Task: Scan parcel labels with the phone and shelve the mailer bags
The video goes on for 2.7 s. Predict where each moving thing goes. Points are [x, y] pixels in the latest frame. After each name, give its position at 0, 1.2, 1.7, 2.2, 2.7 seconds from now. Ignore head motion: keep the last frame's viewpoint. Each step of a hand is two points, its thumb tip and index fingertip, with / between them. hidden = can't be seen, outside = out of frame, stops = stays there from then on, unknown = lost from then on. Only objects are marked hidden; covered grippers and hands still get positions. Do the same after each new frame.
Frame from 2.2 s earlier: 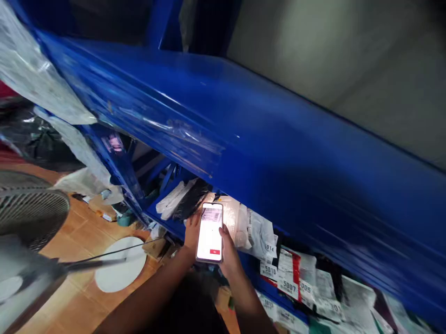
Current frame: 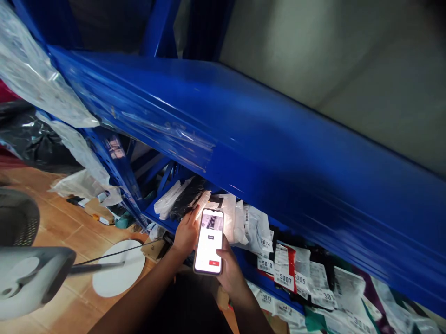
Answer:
smartphone: [209, 241] [204, 232] [218, 241] [234, 253] [220, 253]
right hand: [216, 250]/[215, 226] [205, 248]/[208, 216] [219, 264]/[223, 226] [239, 269]/[239, 235] [224, 270]/[223, 236]

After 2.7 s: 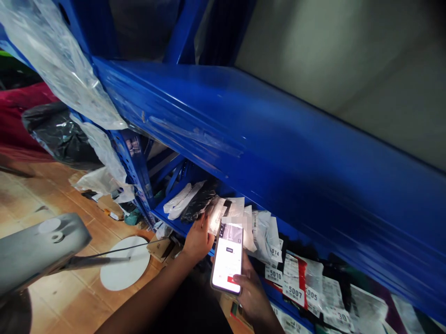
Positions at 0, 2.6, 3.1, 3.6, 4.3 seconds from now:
smartphone: [228, 258] [218, 244] [217, 261] [234, 277] [235, 278]
white labelled mailer bag: [185, 201] [185, 201] [185, 201] [185, 201] [195, 196]
black plastic mailer bag: [199, 201] [199, 201] [199, 201] [199, 201] [205, 208]
right hand: [232, 276]/[231, 241] [222, 235]/[211, 226] [232, 295]/[210, 240] [264, 311]/[228, 253] [260, 298]/[234, 254]

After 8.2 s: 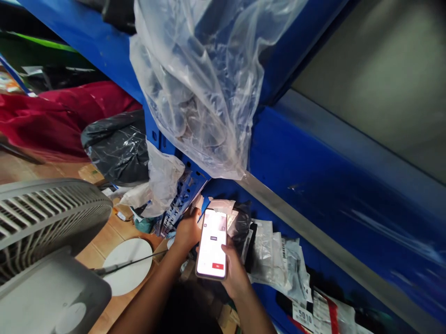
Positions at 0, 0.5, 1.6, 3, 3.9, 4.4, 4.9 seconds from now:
smartphone: [213, 244] [203, 235] [210, 241] [242, 259] [238, 253] stops
left hand: [204, 221]/[201, 215] [200, 224]/[203, 227] [201, 221]/[200, 215] [204, 228]/[201, 217] [203, 228]/[204, 217] [203, 231]/[208, 219] [204, 230]/[208, 220]
right hand: [220, 245]/[218, 229] [210, 231]/[208, 223] [214, 239]/[216, 225] [241, 273]/[247, 242] [236, 267]/[246, 236] [235, 274]/[242, 233] [236, 275]/[244, 235]

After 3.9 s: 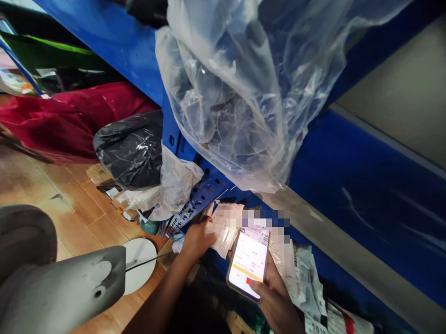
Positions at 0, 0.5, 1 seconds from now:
right hand: [248, 278]/[256, 242] [249, 286]/[253, 239] [250, 287]/[255, 241]

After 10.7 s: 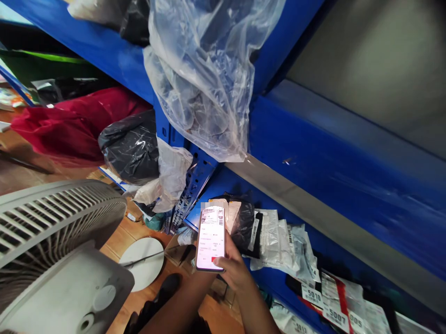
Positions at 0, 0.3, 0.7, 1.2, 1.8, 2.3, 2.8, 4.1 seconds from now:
smartphone: [211, 238] [211, 241] [213, 243] [233, 324] outside hidden hidden hidden
right hand: [213, 261]/[215, 224] [214, 267]/[216, 228] [217, 268]/[217, 229] outside/[241, 304] outside unknown

